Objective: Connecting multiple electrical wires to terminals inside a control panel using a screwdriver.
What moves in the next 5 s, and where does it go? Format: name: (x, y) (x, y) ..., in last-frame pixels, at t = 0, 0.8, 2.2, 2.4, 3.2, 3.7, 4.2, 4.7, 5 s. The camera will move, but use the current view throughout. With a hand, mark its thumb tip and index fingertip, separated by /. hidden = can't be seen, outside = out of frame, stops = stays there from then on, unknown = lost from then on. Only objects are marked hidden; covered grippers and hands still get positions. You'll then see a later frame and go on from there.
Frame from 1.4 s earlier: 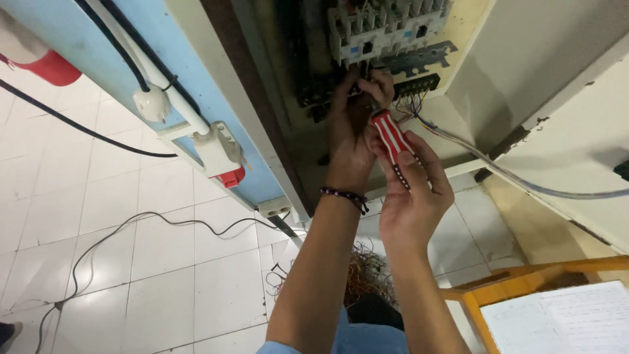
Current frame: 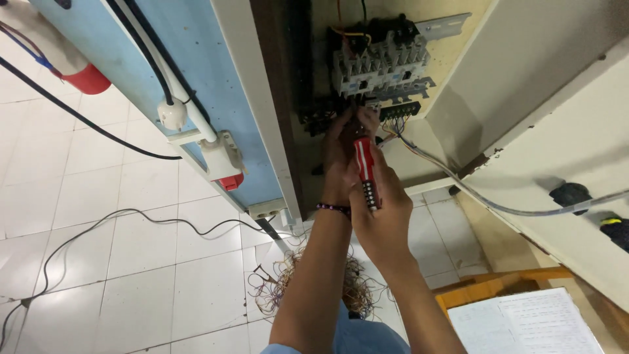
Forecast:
red and white flag-pattern screwdriver: (365, 161) (375, 160) (371, 162) (373, 160) (373, 158) (371, 156) (371, 158) (376, 147) (373, 146)
left hand: (352, 108)/(357, 109) (358, 110)/(363, 112) (359, 111)/(365, 111) (359, 111)/(366, 112) (361, 111)/(368, 111) (355, 109)/(363, 111) (357, 112)/(363, 111) (360, 109)/(373, 112) (356, 136)/(374, 136)
right hand: (358, 180)/(370, 146) (384, 165)/(377, 148) (382, 171)/(376, 153) (383, 168)/(378, 152) (383, 168)/(376, 151) (384, 166)/(376, 150) (381, 166)/(379, 149) (377, 155)/(379, 136) (367, 158)/(373, 137)

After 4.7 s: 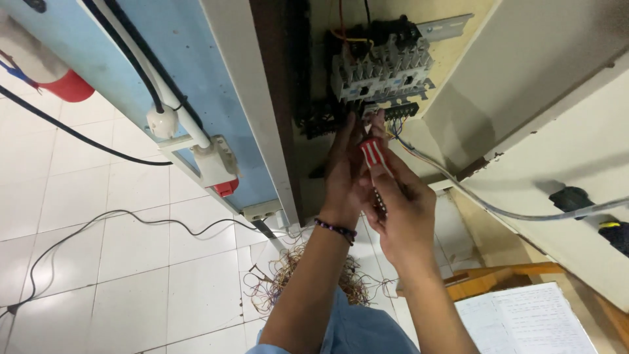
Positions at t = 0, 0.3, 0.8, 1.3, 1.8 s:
red and white flag-pattern screwdriver: (374, 160) (371, 158) (382, 157) (374, 149) (400, 151)
left hand: (356, 119)/(369, 121) (354, 149)/(372, 148) (370, 141)/(382, 143) (348, 94)/(380, 99) (343, 100)/(366, 105)
right hand: (375, 170)/(377, 149) (365, 171)/(371, 150) (379, 164)/(384, 139) (381, 157)/(383, 145) (395, 172)/(400, 148)

